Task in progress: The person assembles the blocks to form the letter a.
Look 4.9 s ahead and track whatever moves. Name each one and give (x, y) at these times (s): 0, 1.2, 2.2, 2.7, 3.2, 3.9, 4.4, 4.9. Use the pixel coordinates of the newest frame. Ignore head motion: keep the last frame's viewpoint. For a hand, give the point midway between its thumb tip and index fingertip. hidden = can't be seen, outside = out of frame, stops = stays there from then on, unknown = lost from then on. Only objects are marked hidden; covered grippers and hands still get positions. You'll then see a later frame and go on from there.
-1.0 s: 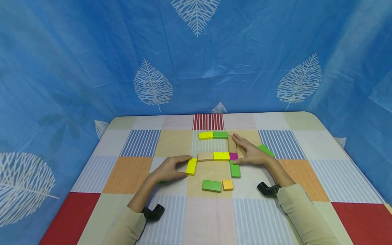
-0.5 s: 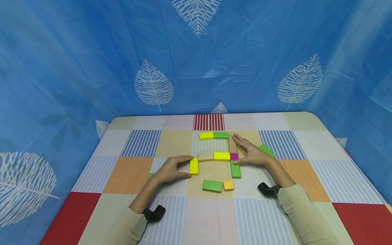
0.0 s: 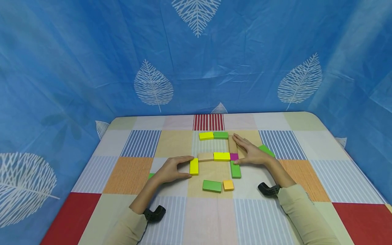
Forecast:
green rectangular block: (212, 186) (212, 186) (213, 185) (220, 186) (226, 188) stops
small orange square block: (228, 185) (228, 185) (228, 185) (233, 186) (240, 188) (243, 185) stops
green rectangular block: (151, 176) (151, 176) (151, 176) (151, 176) (151, 176) (151, 176) (157, 176) (188, 182)

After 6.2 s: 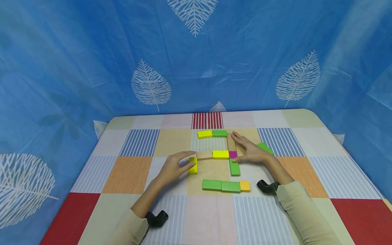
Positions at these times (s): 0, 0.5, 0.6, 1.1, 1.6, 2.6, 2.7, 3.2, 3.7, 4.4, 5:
green rectangular block: (212, 185) (212, 185) (212, 185) (212, 185) (212, 185) (205, 180) (204, 181) stops

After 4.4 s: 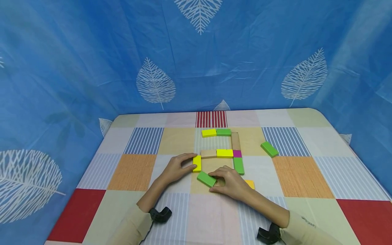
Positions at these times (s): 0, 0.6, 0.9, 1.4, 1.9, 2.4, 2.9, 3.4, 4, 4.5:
green rectangular block: hidden hidden hidden (235, 185) (228, 186) (226, 186) stops
right hand: (210, 183) (209, 184) (210, 185) (229, 187) (225, 188) (222, 187) (218, 187) stops

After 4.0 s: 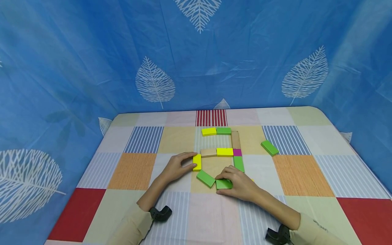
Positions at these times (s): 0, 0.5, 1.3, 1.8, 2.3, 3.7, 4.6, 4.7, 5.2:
small orange square block: (251, 182) (251, 182) (251, 182) (251, 182) (251, 182) (239, 179) stops
right hand: (217, 187) (216, 188) (217, 188) (216, 188) (234, 178) (245, 182) (245, 181) (247, 179) (270, 150)

